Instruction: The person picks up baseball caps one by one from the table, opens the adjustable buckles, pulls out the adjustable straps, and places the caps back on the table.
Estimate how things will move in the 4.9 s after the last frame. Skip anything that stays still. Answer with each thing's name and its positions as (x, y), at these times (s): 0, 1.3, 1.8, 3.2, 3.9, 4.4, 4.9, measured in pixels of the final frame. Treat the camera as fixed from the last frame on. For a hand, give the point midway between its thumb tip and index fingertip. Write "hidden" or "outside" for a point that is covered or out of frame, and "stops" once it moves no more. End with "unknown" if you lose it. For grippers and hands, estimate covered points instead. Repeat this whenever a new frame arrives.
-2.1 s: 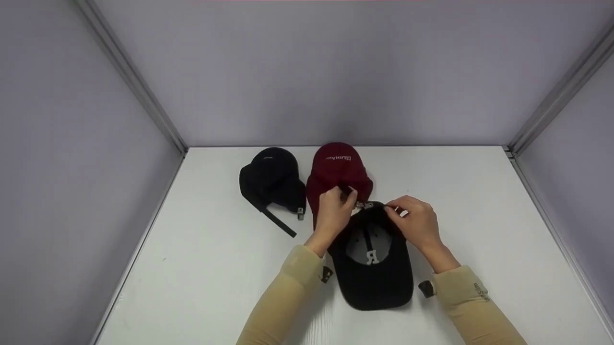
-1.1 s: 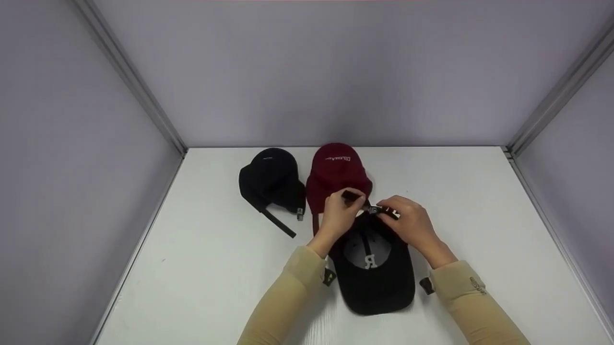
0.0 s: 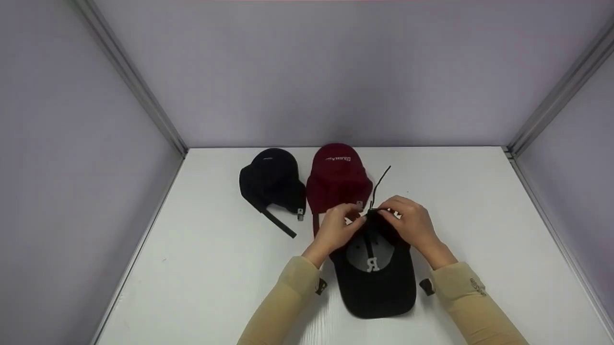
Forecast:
left hand: (363, 213) (366, 211) (361, 208) (340, 213) (344, 207) stops
right hand: (378, 211) (382, 205) (389, 200) (393, 198) (398, 206) (405, 213) (411, 229)

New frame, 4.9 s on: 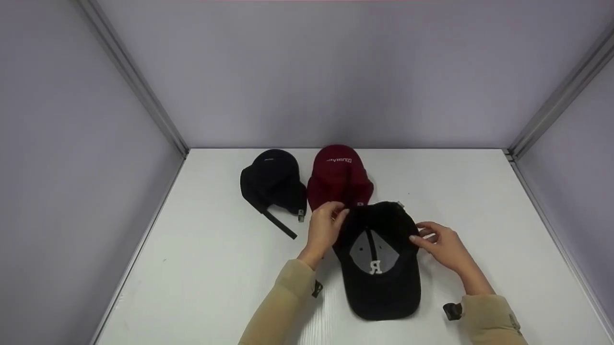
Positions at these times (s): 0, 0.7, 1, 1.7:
right hand: (412, 231) (413, 250) (411, 253) (420, 253)

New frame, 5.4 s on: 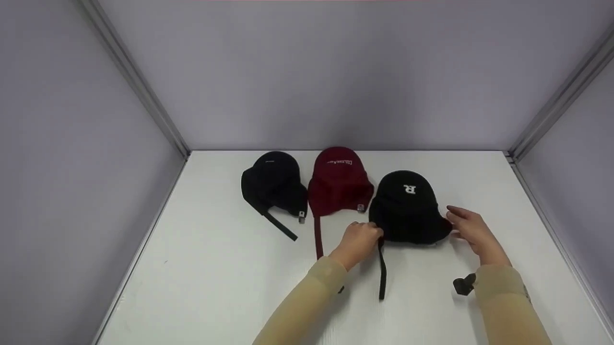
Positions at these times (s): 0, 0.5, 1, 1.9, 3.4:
black baseball cap with white R logo: (408, 209) (406, 211) (404, 211) (404, 201) (405, 184)
left hand: (376, 236) (380, 249) (383, 258) (387, 251) (374, 231)
right hand: (446, 209) (441, 218) (428, 229) (419, 212) (419, 198)

